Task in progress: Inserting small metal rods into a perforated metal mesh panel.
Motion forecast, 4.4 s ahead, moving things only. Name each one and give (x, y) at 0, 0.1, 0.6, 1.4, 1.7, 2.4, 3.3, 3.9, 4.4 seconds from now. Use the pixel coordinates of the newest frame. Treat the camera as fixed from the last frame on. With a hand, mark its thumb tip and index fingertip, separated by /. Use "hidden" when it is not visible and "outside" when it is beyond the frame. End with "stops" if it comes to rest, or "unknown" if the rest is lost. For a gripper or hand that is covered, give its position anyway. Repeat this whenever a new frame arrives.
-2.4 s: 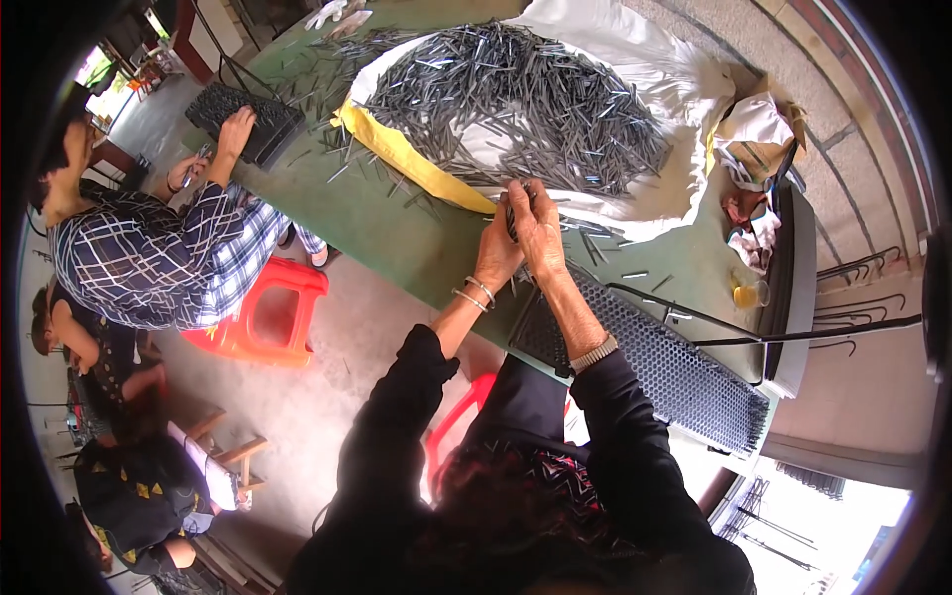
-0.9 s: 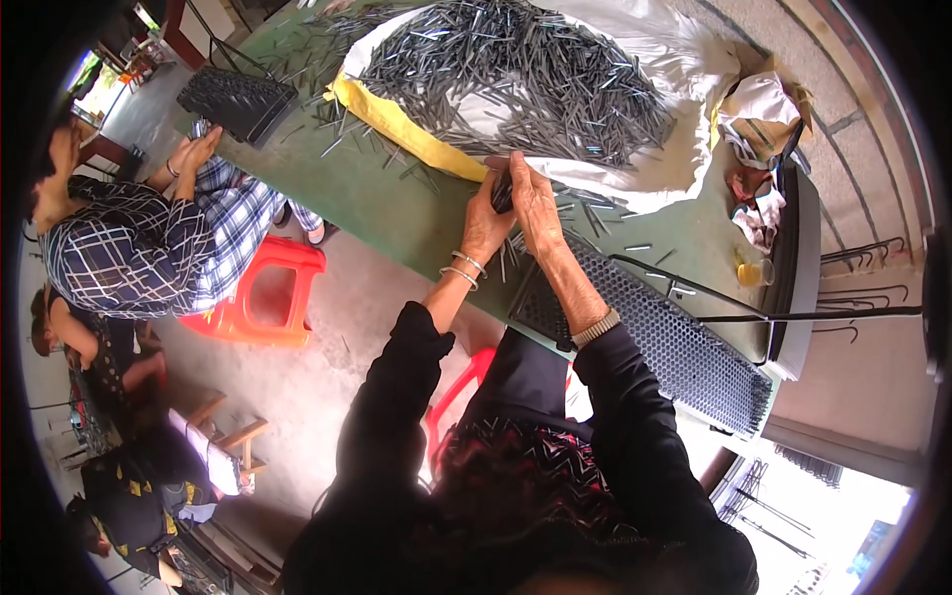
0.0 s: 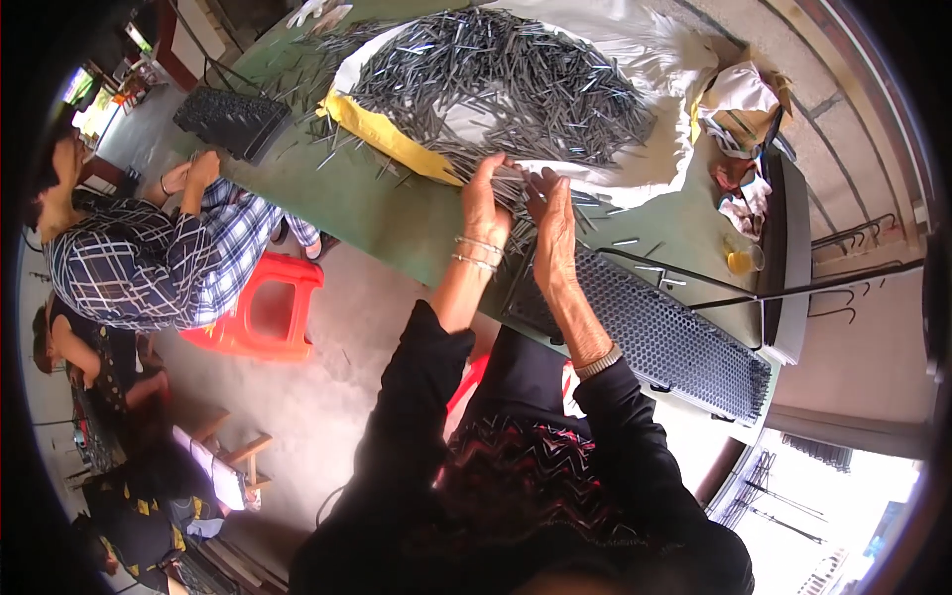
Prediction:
bundle of small metal rods: (510, 190) (540, 196) (592, 269) (635, 346) (635, 352) (638, 359) (636, 357) (639, 367) (640, 374)
left hand: (498, 153)/(502, 160) (535, 165)/(541, 170) (615, 258)/(617, 269) (650, 362)/(647, 361) (649, 367)/(645, 366) (650, 378)/(647, 377) (654, 374)/(647, 374) (654, 382)/(649, 384) (655, 386)/(647, 393)
right hand: (569, 182)/(540, 172) (571, 186)/(546, 175) (663, 282)/(628, 256) (671, 341)/(663, 342) (672, 342)/(663, 343) (673, 347)/(667, 343) (693, 310)/(694, 304) (683, 311)/(685, 304) (678, 307)/(683, 300)

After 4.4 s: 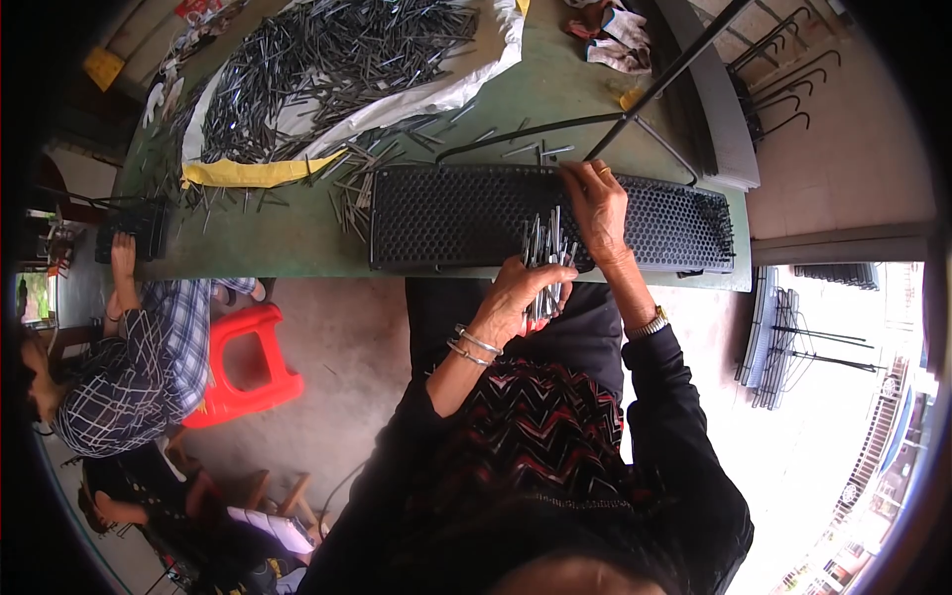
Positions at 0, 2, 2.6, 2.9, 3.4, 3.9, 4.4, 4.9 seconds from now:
bundle of small metal rods: (547, 263) (562, 270) (567, 272) (571, 275) (569, 275) (569, 276) (572, 270) (577, 269)
left hand: (570, 269)/(567, 281) (586, 276)/(584, 282) (592, 282)/(588, 280) (596, 284)/(591, 285) (596, 284)/(589, 286) (594, 285)/(590, 286) (597, 281)/(593, 281) (601, 281)/(595, 284)
right hand: (566, 175)/(568, 164) (586, 177)/(585, 166) (584, 177)/(583, 167) (581, 175)/(581, 168) (579, 177)/(578, 169) (588, 225)/(592, 217) (624, 190)/(624, 187) (598, 195)/(602, 183)

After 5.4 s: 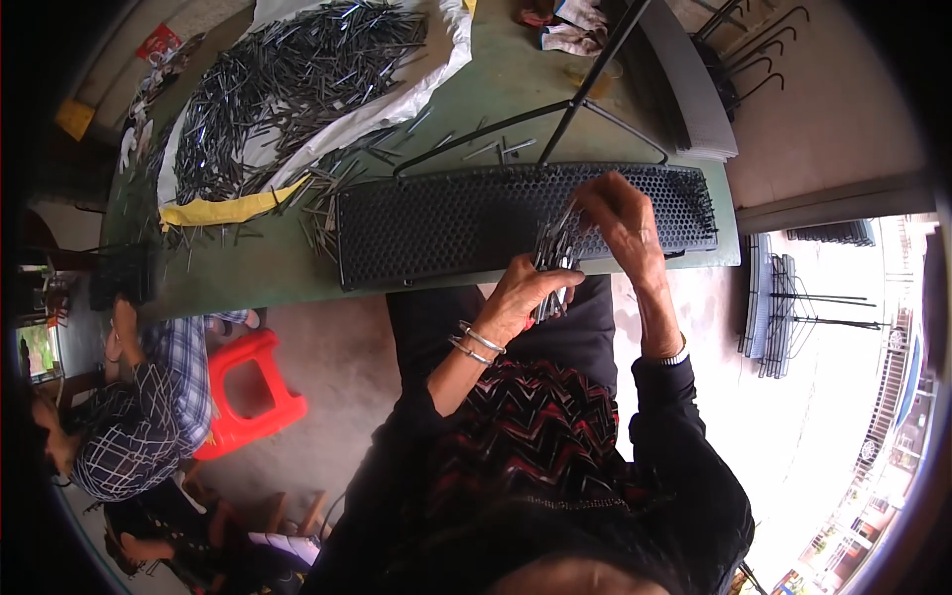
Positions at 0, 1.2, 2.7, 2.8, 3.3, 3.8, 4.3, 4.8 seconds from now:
left hand: (579, 277)/(574, 287) (589, 279)/(584, 282) (593, 278)/(583, 284) (593, 275)/(586, 281) (595, 276)/(584, 287) (594, 278)/(584, 282) (596, 268)/(595, 269) (586, 253)/(593, 255)
right hand: (578, 202)/(576, 198) (585, 203)/(582, 203) (586, 210)/(581, 208) (597, 191)/(591, 191) (593, 175)/(592, 166) (576, 230)/(576, 222) (610, 168)/(609, 161) (595, 181)/(600, 173)

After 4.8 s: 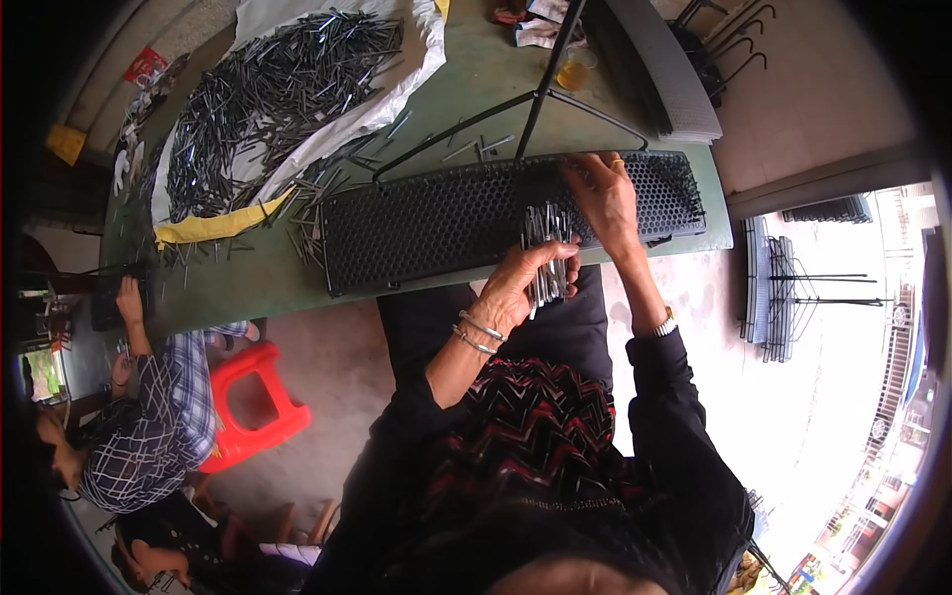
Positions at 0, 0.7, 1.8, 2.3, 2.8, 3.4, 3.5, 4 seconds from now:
bundle of small metal rods: (549, 256) (538, 253) (538, 249) (539, 245) (545, 239) (548, 241) (544, 241) (541, 234)
small metal rod: hidden hidden hidden hidden hidden (575, 227) (585, 203) hidden
left hand: (566, 244)/(574, 246) (560, 239)/(564, 245) (560, 236)/(566, 242) (557, 224)/(564, 231) (564, 224)/(564, 229) (567, 225)/(573, 232) (566, 225)/(570, 232) (560, 217)/(562, 224)
right hand: (572, 171)/(576, 164) (602, 169)/(605, 165) (575, 201)/(574, 197) (604, 165)/(605, 165) (577, 162)/(580, 158) (588, 201)/(586, 205) (603, 179)/(600, 181) (605, 153)/(607, 149)

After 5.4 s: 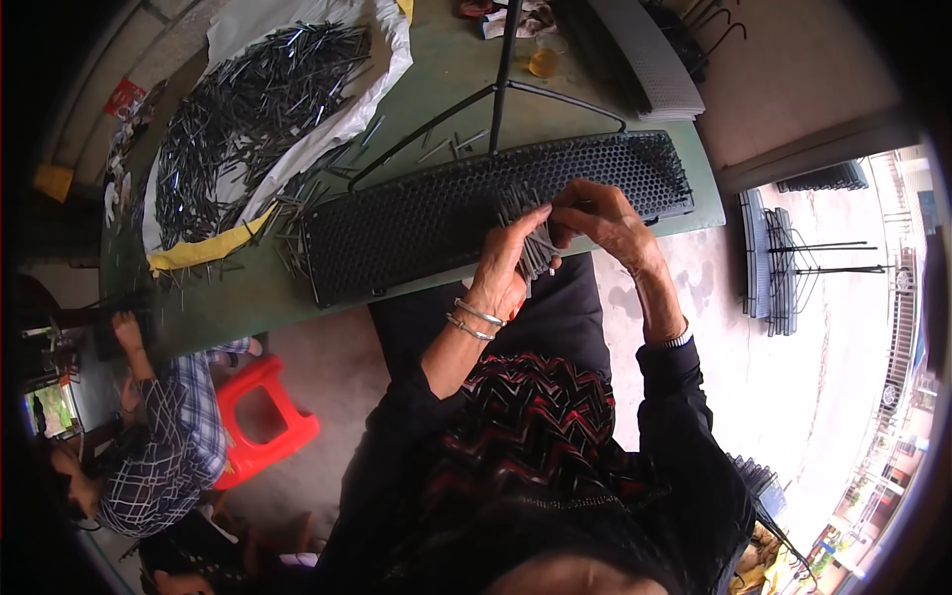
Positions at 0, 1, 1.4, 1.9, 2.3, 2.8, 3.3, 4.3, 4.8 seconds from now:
left hand: (543, 206)/(557, 221) (552, 215)/(551, 220) (552, 218)/(553, 224) (556, 211)/(562, 215) (554, 209)/(561, 214) (550, 210)/(558, 213) (558, 213)/(563, 218) (566, 214)/(568, 215) (557, 213)/(561, 218)
right hand: (559, 215)/(558, 214) (579, 144)/(581, 139) (578, 159)/(583, 151) (608, 150)/(607, 151) (586, 142)/(588, 139) (585, 161)/(589, 156) (593, 180)/(591, 180) (588, 144)/(594, 140) (640, 159)/(647, 154)

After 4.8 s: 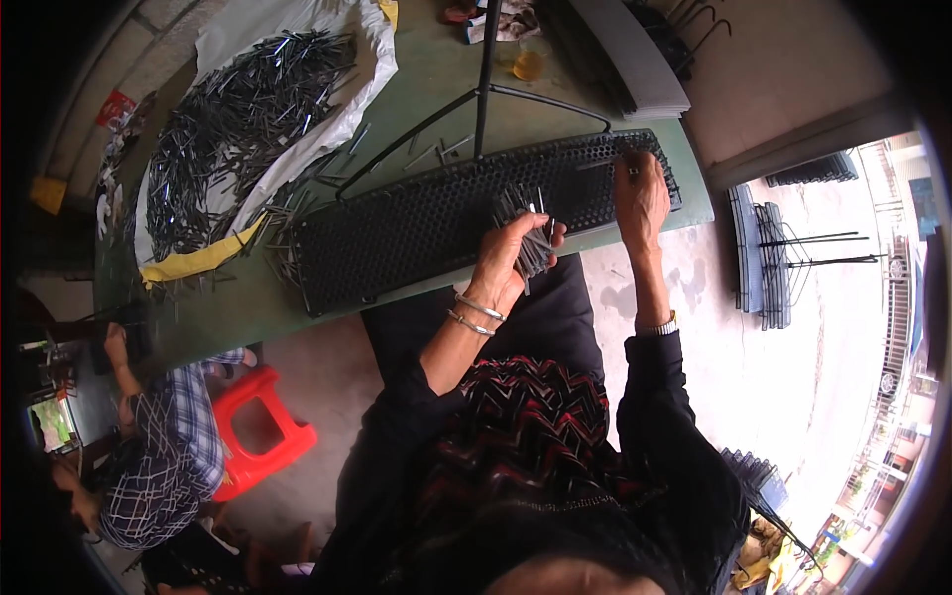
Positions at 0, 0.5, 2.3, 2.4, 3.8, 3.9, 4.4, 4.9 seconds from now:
right hand: (625, 158)/(632, 153) (598, 172)/(591, 157) (587, 142)/(589, 137) (586, 141)/(589, 137) (573, 153)/(576, 146) (572, 164)/(574, 160) (579, 200)/(576, 201) (597, 135)/(600, 134)

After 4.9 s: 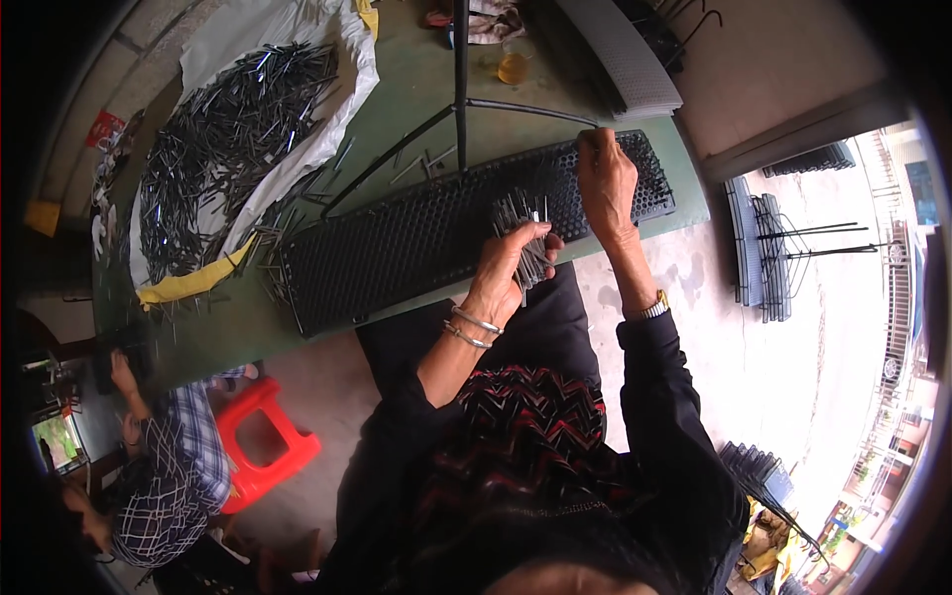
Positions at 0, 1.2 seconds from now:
left hand: (544, 224)/(546, 232) (559, 228)/(568, 234)
right hand: (587, 140)/(591, 139) (581, 197)/(577, 195)

